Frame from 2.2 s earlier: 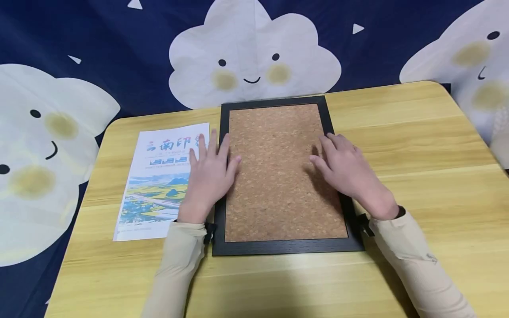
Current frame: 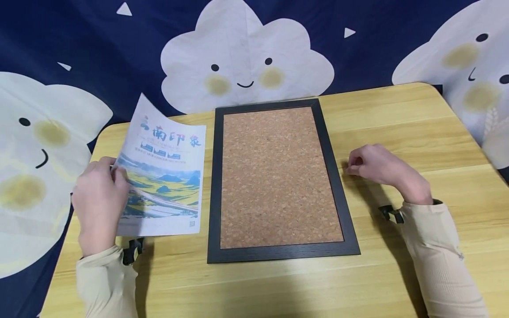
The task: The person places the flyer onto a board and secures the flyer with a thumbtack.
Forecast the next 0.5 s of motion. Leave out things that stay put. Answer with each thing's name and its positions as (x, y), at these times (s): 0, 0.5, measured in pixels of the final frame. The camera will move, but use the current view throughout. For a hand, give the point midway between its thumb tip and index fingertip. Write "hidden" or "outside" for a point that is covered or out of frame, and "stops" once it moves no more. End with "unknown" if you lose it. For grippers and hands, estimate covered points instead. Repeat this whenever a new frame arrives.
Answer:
colorful landscape flyer: (161, 173) (156, 135)
left hand: (111, 165) (99, 152)

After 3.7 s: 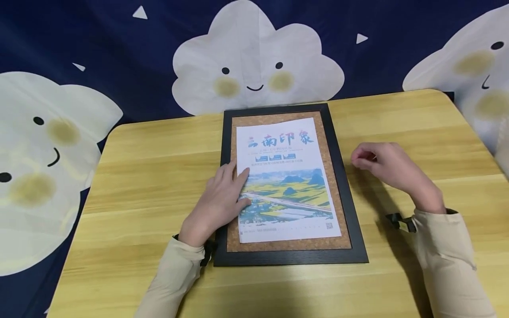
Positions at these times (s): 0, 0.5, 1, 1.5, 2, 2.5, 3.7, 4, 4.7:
small thumbtack: hidden (326, 137) (303, 130) (292, 126) (287, 129) (287, 129) (286, 130) (286, 131) hidden
right hand: (353, 162) (328, 139) (303, 128) (291, 126) (288, 126) (287, 126) (288, 129) (288, 130) (284, 134)

